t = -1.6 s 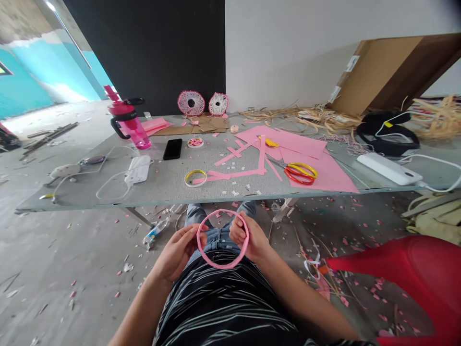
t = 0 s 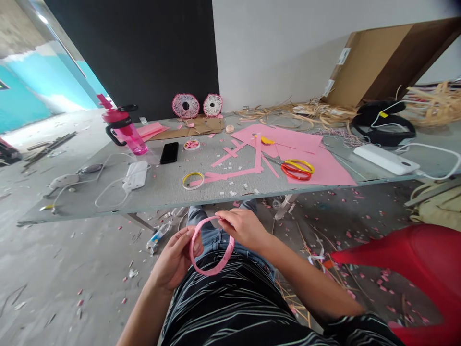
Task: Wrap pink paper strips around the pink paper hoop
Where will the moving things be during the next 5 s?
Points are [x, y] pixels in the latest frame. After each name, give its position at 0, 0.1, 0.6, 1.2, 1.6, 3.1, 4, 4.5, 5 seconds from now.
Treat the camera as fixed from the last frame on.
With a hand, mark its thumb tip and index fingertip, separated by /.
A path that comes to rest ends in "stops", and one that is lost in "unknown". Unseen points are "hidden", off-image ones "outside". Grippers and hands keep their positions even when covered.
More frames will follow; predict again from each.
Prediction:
pink paper hoop: [212, 246] [212, 246] [210, 244] [216, 223] [213, 219] [209, 223] [213, 231] [214, 234] [187, 163]
left hand: [197, 228]/[195, 242] [196, 228]/[195, 242] [192, 228]/[193, 236] [193, 228]/[200, 230] [196, 231]/[200, 227] [190, 228]/[196, 223] [194, 230]/[199, 225] [196, 230]/[199, 225] [176, 160]/[174, 162]
right hand: [219, 221]/[212, 218] [219, 221]/[212, 219] [225, 214]/[216, 214] [233, 208]/[230, 211] [240, 205]/[231, 211] [234, 211]/[227, 215] [234, 216]/[236, 226] [231, 217]/[228, 214] [240, 222]/[238, 226]

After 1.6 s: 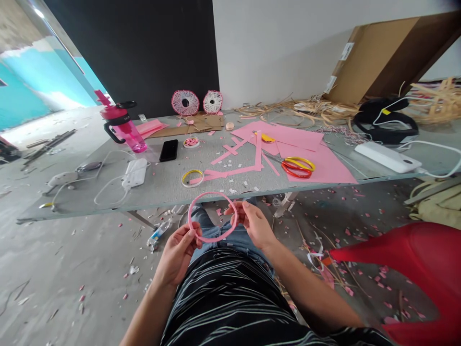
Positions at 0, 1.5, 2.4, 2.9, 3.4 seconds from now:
pink paper hoop: [212, 217] [209, 221] [212, 229] [213, 232] [187, 161]
left hand: [196, 228]/[200, 225] [190, 226]/[195, 221] [193, 228]/[198, 223] [195, 228]/[199, 223] [175, 158]/[174, 160]
right hand: [240, 203]/[230, 209] [234, 209]/[227, 214] [234, 214]/[236, 224] [231, 215]/[227, 212] [240, 220]/[237, 224]

